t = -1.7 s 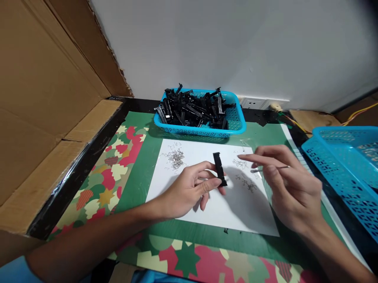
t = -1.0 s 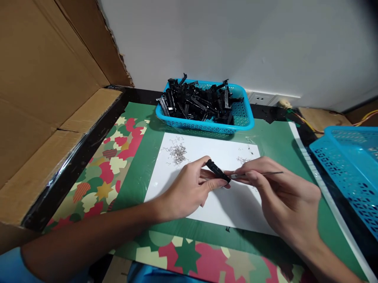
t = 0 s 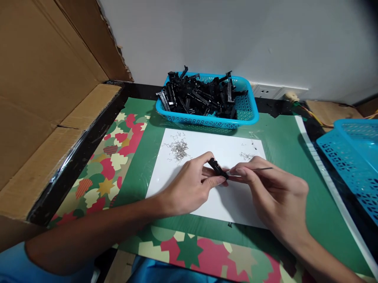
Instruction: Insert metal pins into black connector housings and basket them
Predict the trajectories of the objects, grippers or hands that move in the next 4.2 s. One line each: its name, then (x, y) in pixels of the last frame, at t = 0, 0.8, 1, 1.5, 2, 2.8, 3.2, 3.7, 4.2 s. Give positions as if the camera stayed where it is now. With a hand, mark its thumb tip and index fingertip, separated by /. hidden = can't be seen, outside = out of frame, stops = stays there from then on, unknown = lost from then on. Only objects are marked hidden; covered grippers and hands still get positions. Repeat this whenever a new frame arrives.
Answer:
black connector housing: (218, 168) (216, 164) (216, 164) (215, 166) (214, 168) (205, 154) (209, 162) (212, 161) (209, 163)
thin metal tweezers: (251, 171) (262, 173) (259, 174) (255, 174) (250, 170) hidden hidden hidden hidden
left hand: (229, 178)/(222, 174) (237, 175)/(223, 169) (235, 176)/(223, 170) (231, 175)/(219, 173) (221, 177)/(218, 174) (212, 151)/(210, 164) (216, 161)/(212, 174) (226, 168)/(225, 174) (225, 171)/(225, 174)
right hand: (238, 168)/(232, 172) (246, 167)/(238, 173) (242, 170)/(234, 173) (240, 170)/(231, 176) (235, 167)/(228, 176) (265, 146)/(257, 149) (243, 153)/(242, 153) (240, 164)/(237, 167) (238, 170)/(233, 173)

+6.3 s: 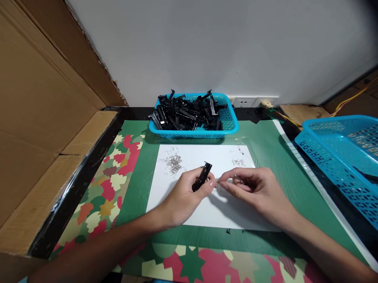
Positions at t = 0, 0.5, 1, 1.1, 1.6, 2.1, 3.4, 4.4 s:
black connector housing: (202, 177) (164, 149) (159, 148) (160, 148) (177, 158) (194, 170) (212, 177) (211, 178)
left hand: (219, 181)/(216, 188) (176, 145)/(178, 151) (170, 144)/(172, 150) (172, 145)/(174, 151) (195, 156)/(196, 162) (211, 171)/(210, 171) (223, 184)/(225, 188) (221, 188)/(209, 208)
right hand: (221, 182)/(220, 187) (237, 168)/(232, 169) (189, 168)/(188, 168) (191, 168)/(188, 169) (207, 172)/(206, 177) (215, 170)/(211, 173) (223, 159)/(222, 161) (222, 164)/(222, 168)

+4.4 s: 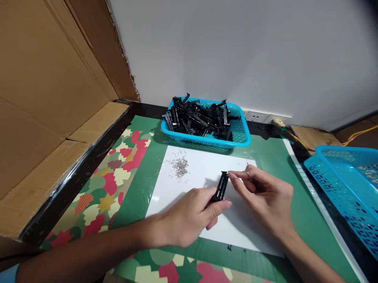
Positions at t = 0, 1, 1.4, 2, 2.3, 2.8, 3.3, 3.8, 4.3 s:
left hand: (231, 202)/(215, 220) (229, 194)/(206, 214) (230, 195)/(205, 215) (229, 197)/(205, 215) (229, 198)/(205, 214) (229, 197)/(206, 215) (228, 199)/(206, 217) (227, 207)/(208, 217) (228, 203)/(205, 216)
right hand: (233, 176)/(231, 180) (227, 178)/(221, 184) (239, 167)/(229, 171) (232, 165)/(228, 175) (229, 167)/(227, 177) (227, 169)/(226, 180) (226, 167)/(225, 180) (226, 167)/(226, 181) (226, 170)/(223, 180)

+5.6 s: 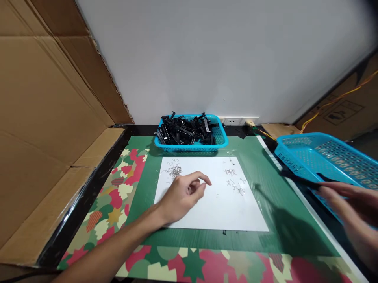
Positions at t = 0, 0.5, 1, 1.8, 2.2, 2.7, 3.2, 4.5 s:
black connector housing: hidden hidden hidden (192, 150) (202, 171) (204, 186) (200, 187) (218, 198)
left hand: (208, 188)/(212, 184) (187, 159)/(191, 156) (191, 133)/(189, 131) (196, 141)/(194, 138) (204, 166)/(206, 159) (206, 173)/(205, 172) (202, 171)/(196, 174) (213, 186)/(212, 182)

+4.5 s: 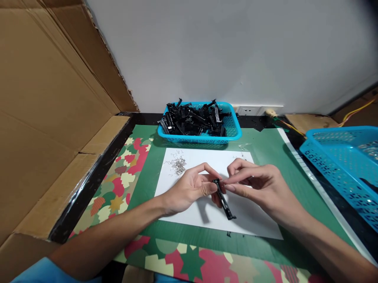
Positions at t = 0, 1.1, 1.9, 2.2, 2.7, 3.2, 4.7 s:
thin metal tweezers: hidden hidden hidden hidden hidden (233, 169) (223, 174)
black connector housing: (224, 200) (229, 201) (230, 191) (226, 179) (220, 179) (215, 181) (212, 180)
left hand: (220, 186)/(218, 180) (221, 185)/(221, 184) (221, 182)/(221, 176) (218, 182)/(218, 171) (213, 185)/(216, 180) (212, 186)/(216, 186) (212, 185)/(214, 184)
right hand: (226, 185)/(224, 185) (221, 183)/(215, 181) (233, 179)/(226, 174) (231, 180)/(228, 179) (242, 172)/(224, 158) (225, 168)/(226, 183) (215, 171)/(216, 185)

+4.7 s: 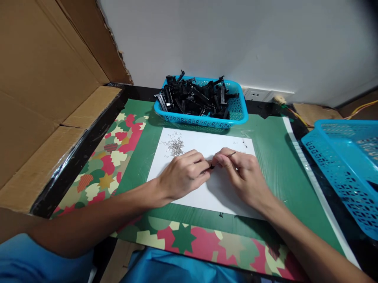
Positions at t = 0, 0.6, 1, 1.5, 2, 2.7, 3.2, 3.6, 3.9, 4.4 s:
black connector housing: (210, 164) (207, 145) (209, 146) (208, 143) (210, 147) (208, 167) (209, 167) hidden hidden hidden
left hand: (210, 169)/(212, 168) (205, 147)/(203, 144) (205, 147)/(207, 145) (207, 147)/(209, 146) (209, 149)/(211, 150) (209, 145)/(217, 157) (207, 144)/(214, 155) (148, 104)/(155, 108) (156, 109)/(162, 113) (165, 111)/(169, 114)
right hand: (216, 155)/(215, 169) (240, 160)/(239, 162) (240, 158)/(241, 167) (241, 158)/(242, 161) (243, 155)/(246, 163) (228, 170)/(226, 176) (227, 166)/(225, 172) (236, 167)/(238, 171) (203, 156)/(200, 157) (194, 149)/(193, 151)

